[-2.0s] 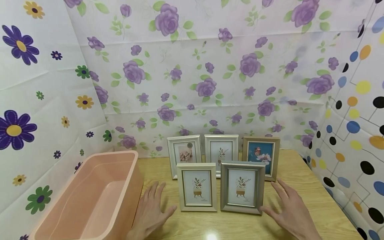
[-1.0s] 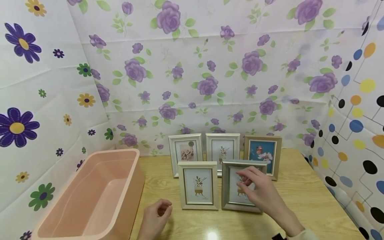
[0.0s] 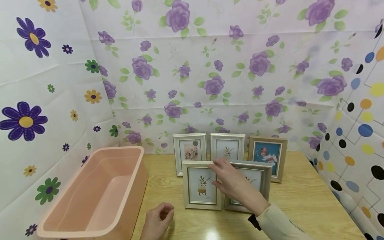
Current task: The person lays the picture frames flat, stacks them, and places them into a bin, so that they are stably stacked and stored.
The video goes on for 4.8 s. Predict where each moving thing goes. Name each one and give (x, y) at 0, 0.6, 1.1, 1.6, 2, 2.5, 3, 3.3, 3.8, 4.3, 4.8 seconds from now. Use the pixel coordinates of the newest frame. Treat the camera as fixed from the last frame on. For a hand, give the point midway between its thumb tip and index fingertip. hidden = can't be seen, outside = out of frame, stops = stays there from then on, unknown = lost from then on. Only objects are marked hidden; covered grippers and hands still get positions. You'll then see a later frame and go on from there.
cream picture frame with potted plant print: (202, 185) (201, 188) (200, 189) (198, 188) (198, 187) (198, 191) (198, 196) (199, 197) (200, 199) (200, 199) (198, 202)
left hand: (173, 207) (173, 207) (172, 208) (172, 207) (169, 200) (168, 191) (171, 188) (171, 191) (172, 195) (177, 207) (177, 209)
right hand: (208, 173) (206, 173) (207, 171) (210, 174) (215, 177) (220, 186) (221, 194) (221, 195) (222, 198) (221, 199) (218, 208)

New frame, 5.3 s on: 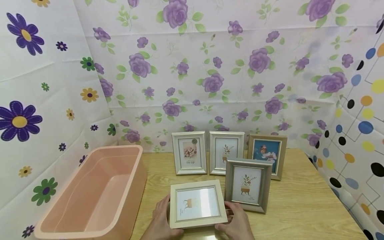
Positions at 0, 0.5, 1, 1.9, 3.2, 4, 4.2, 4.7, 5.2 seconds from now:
right hand: (217, 212) (216, 214) (215, 214) (216, 214) (228, 213) (262, 179) (263, 173) (258, 168) (257, 168)

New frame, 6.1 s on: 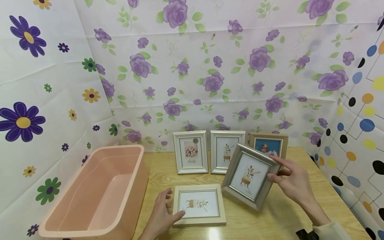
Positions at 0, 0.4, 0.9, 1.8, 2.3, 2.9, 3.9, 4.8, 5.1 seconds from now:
silver-gray picture frame with potted plant print: (250, 177) (250, 175) (239, 181) (228, 188) (228, 188) (220, 190) (203, 198) (200, 202) (199, 202)
left hand: (177, 198) (181, 194) (192, 191) (198, 188) (195, 192) (195, 201) (180, 202) (178, 204) (178, 204)
right hand: (265, 164) (269, 166) (262, 176) (251, 182) (249, 182) (242, 187) (223, 206) (219, 211) (218, 211)

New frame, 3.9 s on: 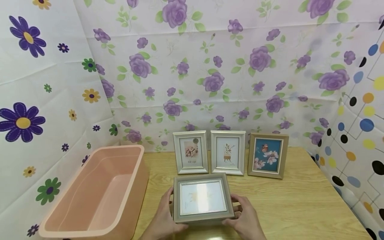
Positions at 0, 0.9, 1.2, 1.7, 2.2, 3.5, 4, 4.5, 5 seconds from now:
silver-gray picture frame with potted plant print: (203, 198) (200, 202) (199, 202) (198, 202) (198, 202) (195, 204) stops
left hand: (180, 202) (178, 204) (178, 205) (178, 204) (178, 206) (175, 207) (172, 207) stops
right hand: (223, 206) (219, 211) (218, 212) (218, 211) (219, 204) (197, 141) stops

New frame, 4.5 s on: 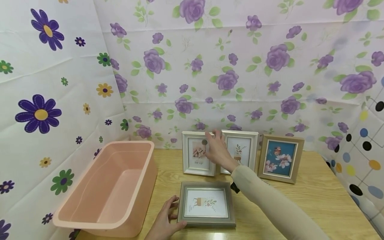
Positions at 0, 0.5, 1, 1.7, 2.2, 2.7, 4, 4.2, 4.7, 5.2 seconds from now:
white picture frame with pink bouquet print: (199, 153) (197, 156) (198, 157) (204, 152) (210, 167) (215, 184) (215, 194) (212, 196) (209, 196) (207, 197)
left hand: (180, 205) (178, 205) (177, 202) (175, 191) (180, 181) (189, 182) (189, 202) (188, 203) stops
right hand: (203, 142) (205, 141) (206, 143) (221, 147) (233, 168) (238, 185) (237, 196) (234, 199) (229, 203) (227, 206)

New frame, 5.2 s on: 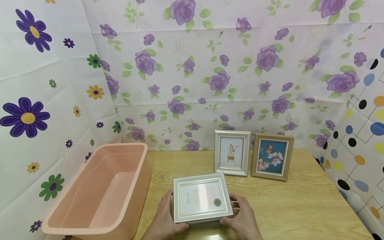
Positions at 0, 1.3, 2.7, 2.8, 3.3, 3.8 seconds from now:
right hand: (221, 205) (220, 207) (235, 139) (235, 139) (236, 141) (238, 142)

